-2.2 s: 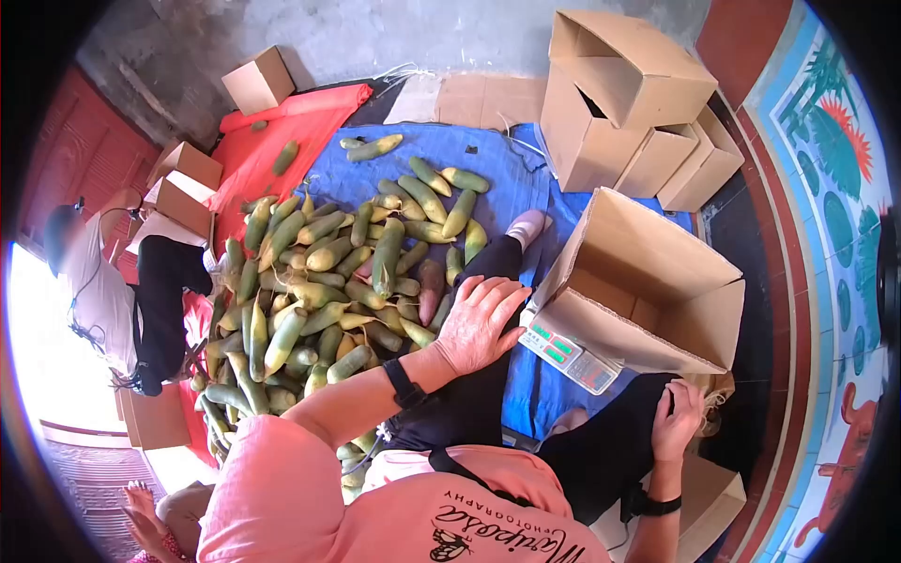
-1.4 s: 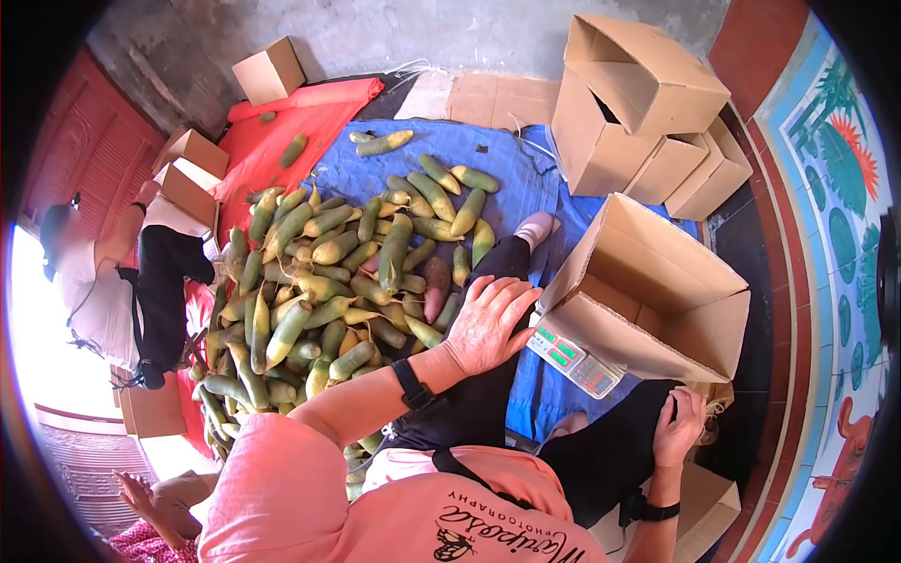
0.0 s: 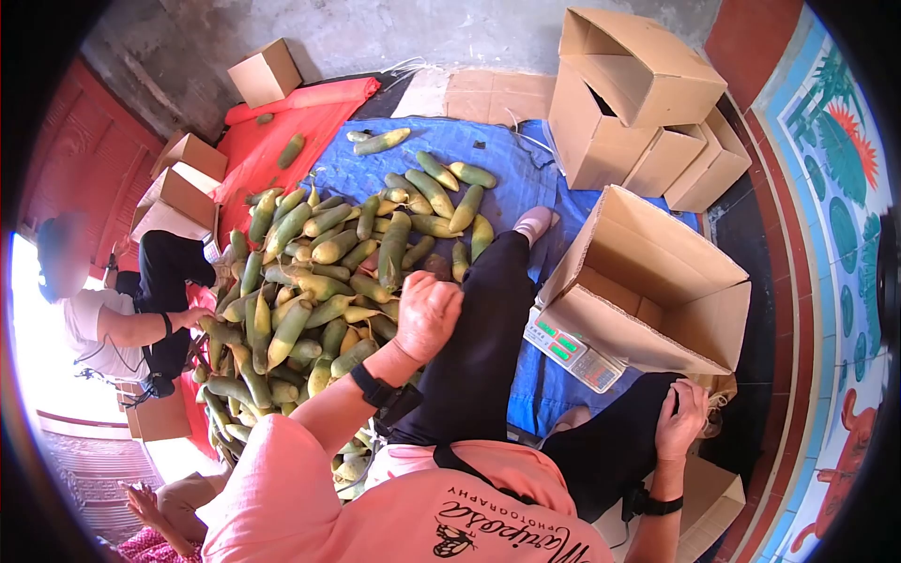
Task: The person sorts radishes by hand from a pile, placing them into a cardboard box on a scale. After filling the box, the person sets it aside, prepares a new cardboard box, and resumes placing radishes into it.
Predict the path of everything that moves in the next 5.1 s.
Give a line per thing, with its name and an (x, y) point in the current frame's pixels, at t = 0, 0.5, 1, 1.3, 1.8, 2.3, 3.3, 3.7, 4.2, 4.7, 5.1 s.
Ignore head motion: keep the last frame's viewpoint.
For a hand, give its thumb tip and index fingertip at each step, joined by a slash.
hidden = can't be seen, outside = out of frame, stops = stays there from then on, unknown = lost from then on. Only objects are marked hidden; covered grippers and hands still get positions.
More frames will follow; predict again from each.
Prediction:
long green radish: (393, 251) (393, 251) (393, 251) (393, 251) (391, 240) (386, 255) (505, 438) (538, 446) (701, 313) (651, 277) (635, 280)
left hand: (459, 295)/(457, 294) (330, 328)/(315, 313) (329, 336)/(309, 311) (383, 312)/(367, 287) (406, 282)/(379, 256) (381, 270)/(382, 271) (399, 448)/(458, 411) (458, 404)/(502, 418) (587, 302)/(587, 260) (594, 297)/(588, 280) (585, 287)/(581, 272)
right hand: (675, 392)/(677, 386) (673, 390)/(675, 383) (669, 385)/(670, 381) (667, 385)/(668, 380) (667, 384)/(666, 376) (667, 383)/(667, 377) (630, 427)/(642, 413) (620, 473)/(656, 439) (736, 400)/(775, 349) (686, 303)/(694, 266) (650, 295)/(657, 268)

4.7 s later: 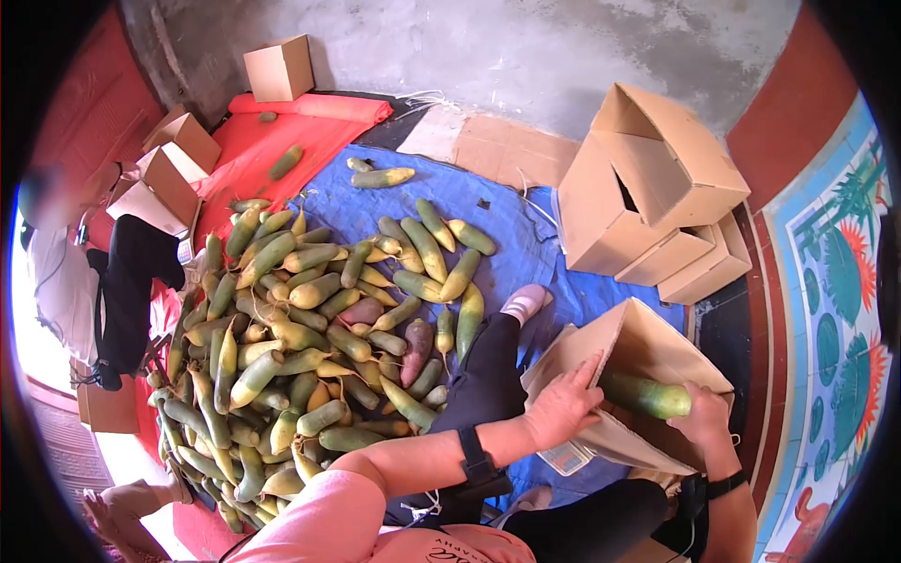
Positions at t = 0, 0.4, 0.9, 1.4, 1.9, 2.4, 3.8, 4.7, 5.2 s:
long green radish: (645, 396) (623, 385) (624, 417) hidden hidden hidden hidden hidden hidden
large curved green-yellow radish: (355, 439) (355, 439) (355, 439) (355, 439) (355, 439) (355, 439) (371, 449) (526, 533) (671, 461)
left hand: (592, 420)/(590, 404) (585, 410)/(585, 397) (588, 412)/(587, 400) (451, 350)/(418, 295) (362, 358)/(289, 310) (354, 365)/(288, 331) (355, 466)/(350, 439) (436, 547)/(445, 498) (600, 459)/(608, 399)
right hand: (672, 424)/(687, 390) (635, 402)/(646, 375) (642, 418)/(639, 418) (678, 474)/(682, 455) (648, 505)/(656, 490) (651, 506)/(659, 492) (648, 504)/(652, 492) outside/(586, 534) (677, 553)/(699, 506)

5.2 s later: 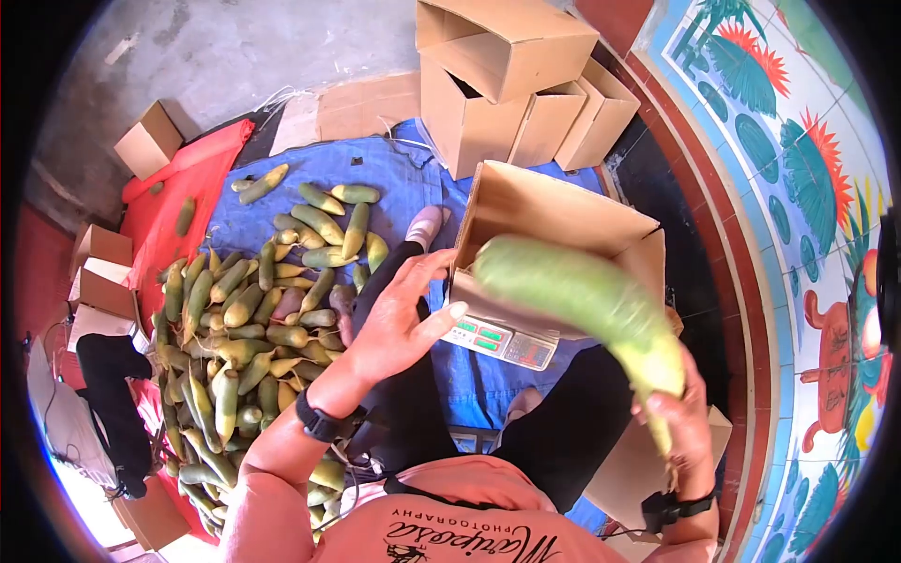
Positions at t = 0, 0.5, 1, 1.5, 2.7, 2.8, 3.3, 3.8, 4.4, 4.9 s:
large curved green-yellow radish: (584, 298) (560, 242) (541, 265) (533, 265) stops
thick green radish with yellow tip: hidden hidden hidden hidden (339, 476) (339, 476) (282, 420) (423, 383) (610, 238) (531, 255)
left hand: (465, 316)/(453, 255) (467, 305)/(467, 266) (469, 302)/(467, 263) (463, 302)/(460, 248) (317, 484)/(314, 464) (319, 488)/(314, 468) (262, 451)/(239, 434) (349, 436)/(343, 367) (445, 328)/(434, 266) (457, 336)/(452, 288)
right hand: (646, 403)/(658, 340) (586, 259)/(593, 243) (576, 271)/(576, 270) (592, 263)/(588, 251) (598, 359)/(597, 348) (598, 362)/(598, 349) (599, 358)/(599, 347) (519, 416)/(512, 364) (666, 304)/(688, 248) (574, 278)/(578, 243)

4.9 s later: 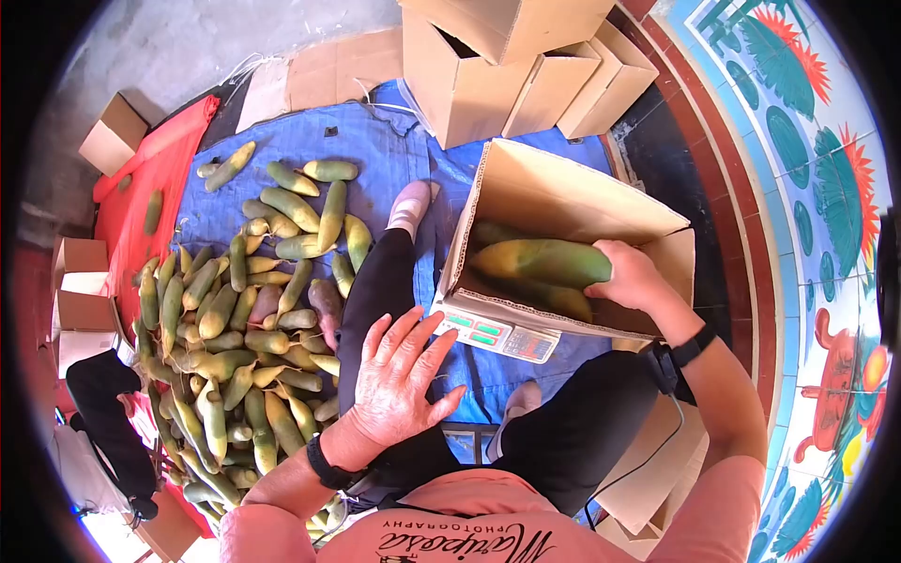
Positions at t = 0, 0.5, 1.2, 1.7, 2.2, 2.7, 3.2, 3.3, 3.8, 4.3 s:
thick green radish with yellow tip: (542, 262) (551, 316) stops
stout green-yellow radish: (306, 491) (306, 491) (306, 491) (306, 491) (306, 491) (292, 450) outside outside (582, 456) (594, 271)
left hand: (459, 386)/(451, 333) (454, 384)/(444, 336) (283, 404)/(276, 391) (366, 433)/(347, 405) (382, 421)/(369, 386) (325, 443)/(310, 429) (392, 545)/(393, 479) (431, 556)/(439, 493) (431, 444)/(465, 386) (429, 408)/(449, 380)
right hand: (592, 290)/(598, 246) (609, 284)/(603, 262) (641, 395)/(642, 382) (626, 392)/(629, 379) (625, 389)/(626, 377) (625, 392)/(626, 380) (494, 530)/(486, 511) (487, 542)/(473, 506) (615, 466)/(618, 410) (609, 268)/(627, 279)

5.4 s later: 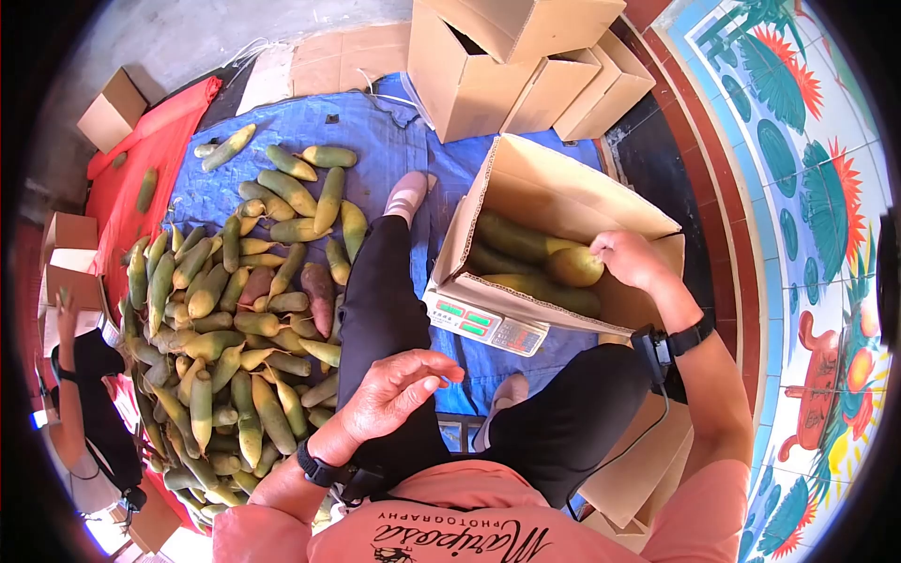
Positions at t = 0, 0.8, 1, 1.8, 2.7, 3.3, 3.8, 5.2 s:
stout green-yellow radish: (574, 263) (555, 257) stops
tapered pale green radish: (322, 352) (322, 352) (322, 352) (322, 352) (302, 353) (482, 450) (578, 289) hidden
left hand: (437, 383)/(453, 368) (420, 386)/(441, 370) (329, 377)/(342, 360) (335, 376)/(329, 352) (291, 393)/(284, 391) (446, 496)/(443, 453) (329, 383)/(347, 363) (323, 408)/(313, 395)
right hand: (602, 254)/(593, 253) (653, 266)/(644, 263) (672, 323)/(666, 317) (620, 371)/(619, 369) (616, 369)/(619, 370) (542, 462)/(548, 425) (633, 354)/(663, 303) (621, 376)/(623, 364)

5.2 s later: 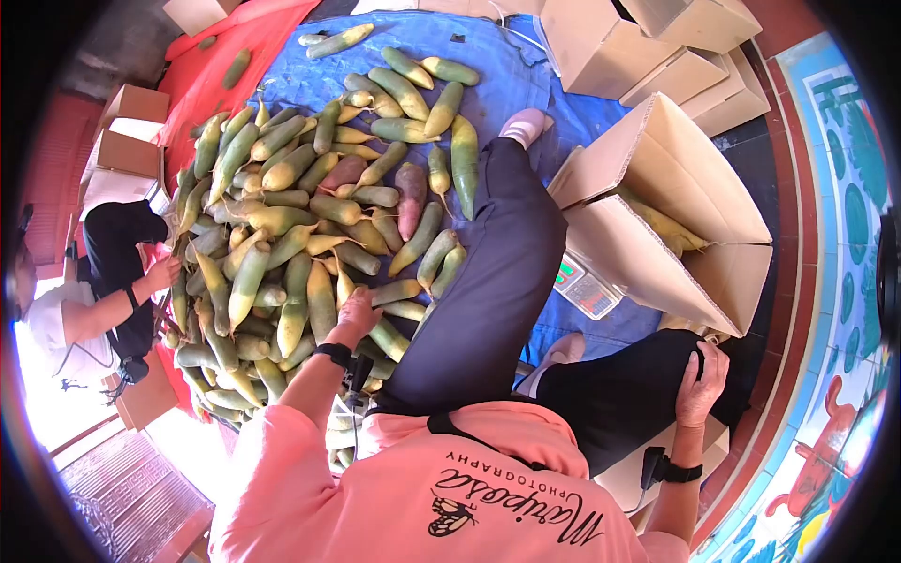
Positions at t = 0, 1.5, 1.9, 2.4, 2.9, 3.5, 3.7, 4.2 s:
slender green radish with yellow root: (345, 289) (341, 287) (550, 143) (663, 204) stops
left hand: (381, 312)/(374, 296) (333, 290)/(308, 284) (589, 166)/(560, 145) (660, 193)/(659, 167) (371, 288)/(371, 285) (377, 315)/(366, 291) (381, 316)/(368, 291) (390, 306)/(375, 303)

